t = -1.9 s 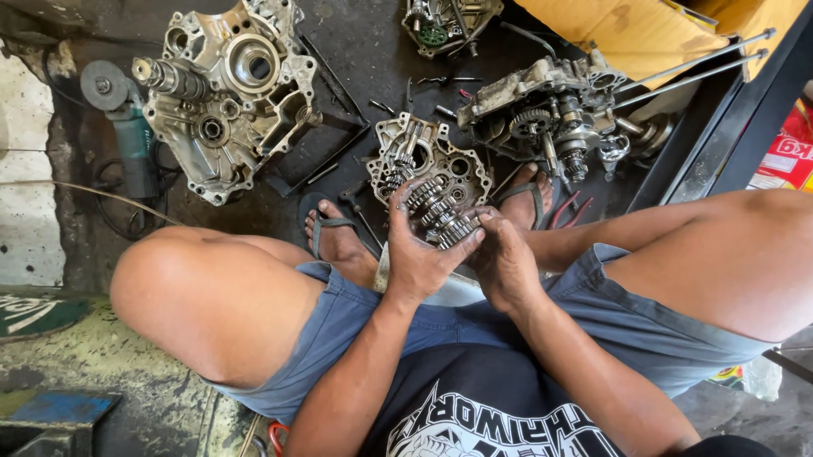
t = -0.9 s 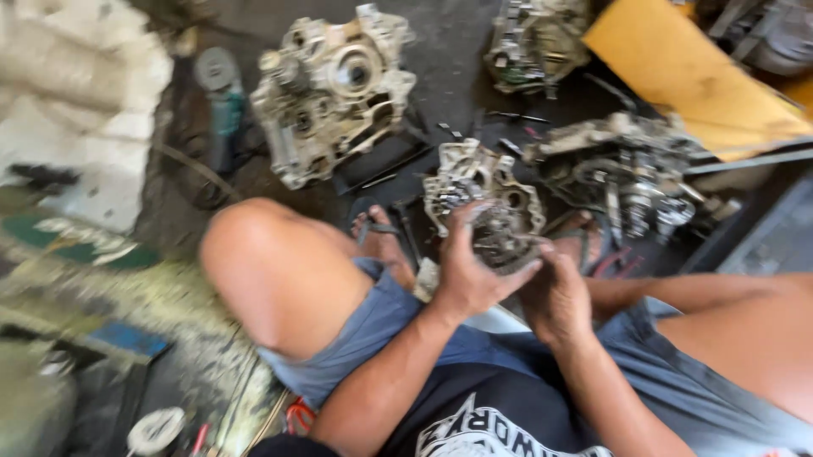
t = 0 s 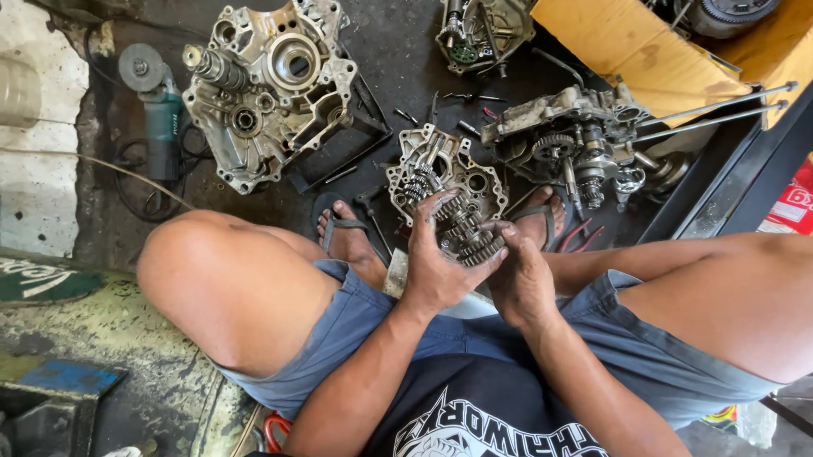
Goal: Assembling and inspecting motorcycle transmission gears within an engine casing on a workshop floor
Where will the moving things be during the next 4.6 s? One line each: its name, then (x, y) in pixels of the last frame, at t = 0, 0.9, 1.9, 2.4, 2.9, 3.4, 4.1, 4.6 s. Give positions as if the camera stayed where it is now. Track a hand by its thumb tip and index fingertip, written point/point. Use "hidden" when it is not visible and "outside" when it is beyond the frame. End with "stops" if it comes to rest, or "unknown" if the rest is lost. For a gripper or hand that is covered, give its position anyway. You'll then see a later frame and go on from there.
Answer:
transmission gear shaft assembly: (465, 230) (464, 228) (402, 210) (357, 230) (379, 225) (351, 223) (323, 236) (339, 227)
small silver crankcase half: (443, 174) (443, 174) (443, 174) (443, 174) (443, 174) (443, 174) (443, 193) (441, 192)
left hand: (500, 253)/(450, 190) (498, 249)/(447, 186) (418, 197)/(381, 192) (383, 230)/(339, 203) (413, 221)/(365, 200) (369, 211)/(329, 199) (352, 242)/(299, 217) (351, 236)/(307, 212)
right hand: (505, 232)/(486, 223) (504, 229)/(491, 224) (571, 204)/(564, 194) (464, 253)/(459, 229) (461, 238)/(454, 220) (456, 231)/(458, 214) (465, 218)/(491, 222) (470, 221)/(483, 212)

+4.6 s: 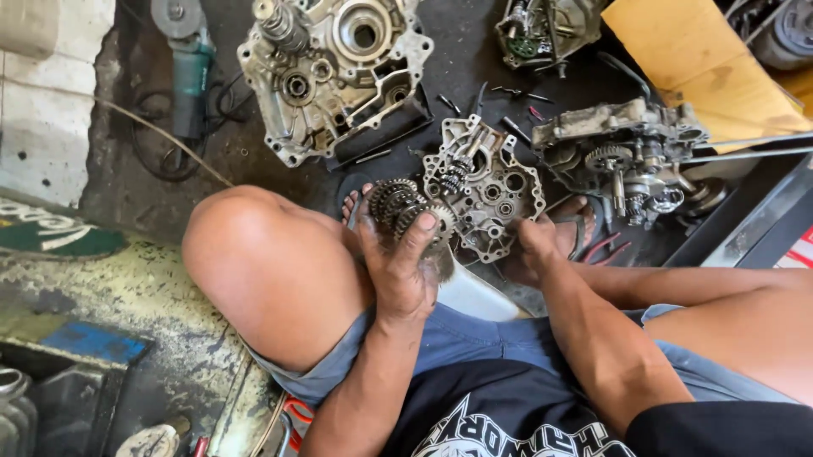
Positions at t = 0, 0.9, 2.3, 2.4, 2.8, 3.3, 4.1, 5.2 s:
small silver crankcase half: (484, 185) (480, 150) (488, 151) (488, 151) (488, 151) (480, 157) (482, 154) (504, 132)
crankcase half with crankshaft and studs: (619, 152) (628, 136) (633, 117) stops
left hand: (425, 223)/(374, 192) (438, 220)/(383, 187) (436, 219)/(392, 196) (429, 220)/(375, 195) (433, 216)/(380, 186) (440, 217)/(397, 195) (437, 213)/(384, 191) (449, 223)/(397, 198)
right hand: (505, 218)/(517, 210) (501, 193)/(512, 182) (457, 243)/(471, 239) (457, 240)/(478, 238) (456, 250)/(465, 251) (483, 204)/(487, 222) (487, 185)/(486, 196) (535, 157)/(539, 178)

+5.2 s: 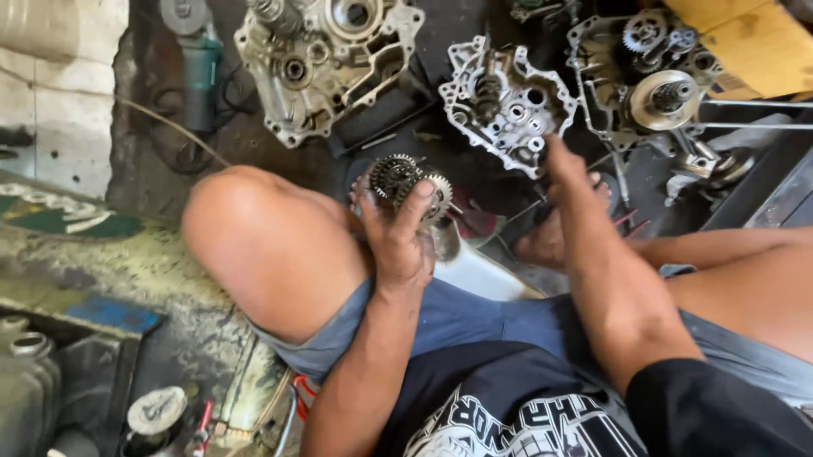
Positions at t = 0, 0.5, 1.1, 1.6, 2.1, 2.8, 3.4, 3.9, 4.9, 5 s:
transmission gear shaft assembly: (409, 188) (409, 186) (397, 188) (228, 167) (303, 141) (341, 156) (335, 162) (328, 155) (383, 138) (378, 140)
red parts dish with green rim: (475, 221) (475, 221) (475, 221) (475, 221) (449, 199) (480, 213) (487, 194) (545, 185) (619, 170) (570, 186)
left hand: (438, 187)/(386, 166) (436, 183)/(389, 161) (423, 190)/(371, 160) (213, 195)/(205, 123) (321, 164)/(280, 108) (378, 173)/(306, 122) (358, 176)/(301, 124) (341, 163)/(292, 117) (389, 157)/(363, 107) (386, 156)/(352, 101)
right hand: (541, 131)/(547, 154) (549, 111)/(563, 140) (549, 128)/(556, 155) (513, 157)/(521, 163) (465, 220)/(469, 213) (484, 209)/(488, 211) (488, 181)/(495, 188) (551, 189)/(593, 172) (606, 189)/(598, 191) (539, 210)/(543, 211)

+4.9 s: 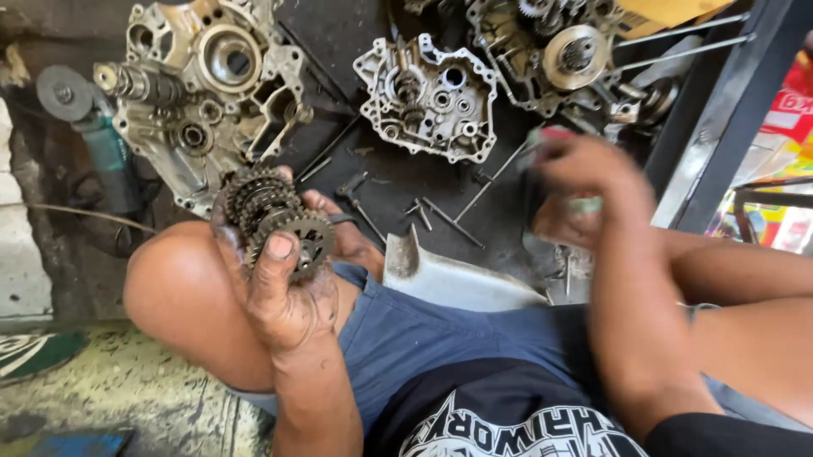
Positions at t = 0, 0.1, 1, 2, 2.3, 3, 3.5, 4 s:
transmission gear shaft assembly: (276, 222) (273, 222) (285, 209) (292, 227) (306, 250) (363, 274) (386, 262) (371, 262)
red parts dish with green rim: (549, 149) (507, 173) (452, 240) (451, 195) (448, 198) (446, 254) (446, 254) hidden
left hand: (284, 243)/(247, 194) (284, 239)/(235, 190) (299, 226)/(247, 182) (320, 235)/(258, 193) (301, 294)/(262, 215) (302, 285)/(356, 239) (377, 299)/(398, 187) (363, 295)/(378, 193)
right hand: (542, 168)/(538, 170) (486, 204)/(491, 202) (476, 227)/(481, 221) (450, 215)/(440, 194) (441, 218)/(445, 199) (439, 252)/(437, 201) (435, 247)/(436, 215) (423, 267)/(427, 225)

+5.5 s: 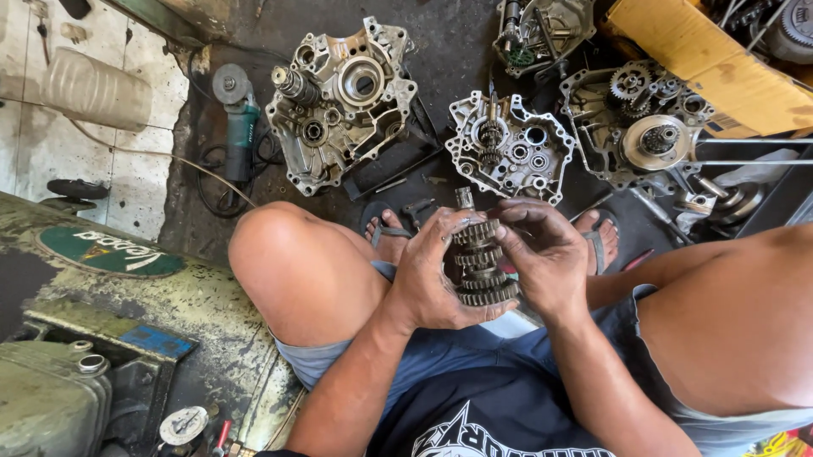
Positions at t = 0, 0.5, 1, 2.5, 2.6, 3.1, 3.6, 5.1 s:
transmission gear shaft assembly: (479, 258) (478, 260) (474, 256) (405, 240) (410, 240) (406, 229) (392, 221) (392, 212)
left hand: (513, 300)/(484, 212) (510, 299)/(484, 218) (506, 293)/(474, 212) (342, 217)/(384, 216) (347, 219)/(390, 215) (345, 226)/(388, 205) (356, 206)/(402, 194) (364, 191)/(399, 189)
right hand: (494, 226)/(506, 215) (490, 229)/(500, 210) (503, 221)/(512, 207) (486, 233)/(490, 211) (492, 228)/(493, 208) (548, 186)/(551, 169) (506, 252)/(515, 244) (511, 242)/(518, 238)

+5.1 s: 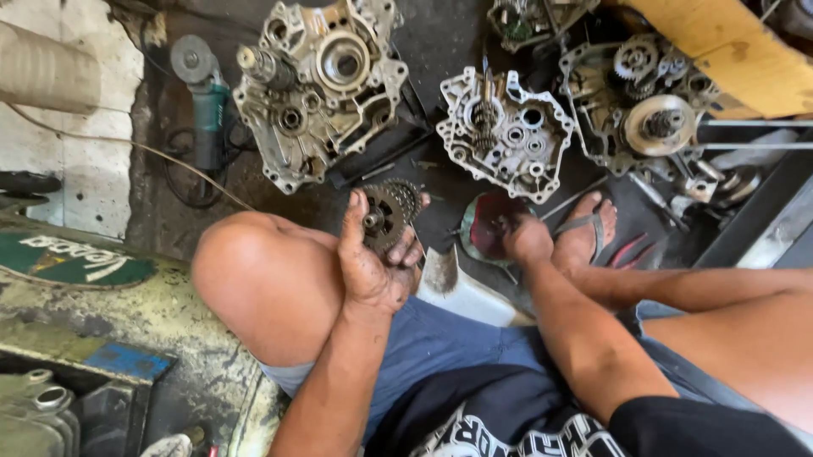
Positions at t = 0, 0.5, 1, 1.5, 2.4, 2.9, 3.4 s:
transmission gear shaft assembly: (387, 213) (388, 214) (389, 214) (393, 218) (360, 216) (366, 204) (399, 215)
left hand: (355, 192)/(394, 186) (356, 192)/(396, 183) (360, 192)/(395, 184) (349, 190)/(396, 218) (300, 216)/(382, 191) (310, 199)/(392, 180) (394, 215)/(386, 178)
right hand: (505, 224)/(512, 220) (505, 225)/(511, 222) (512, 237)/(514, 214) (505, 231)/(506, 226) (503, 232)/(509, 234) (508, 234)/(511, 233) (481, 225)/(477, 218)

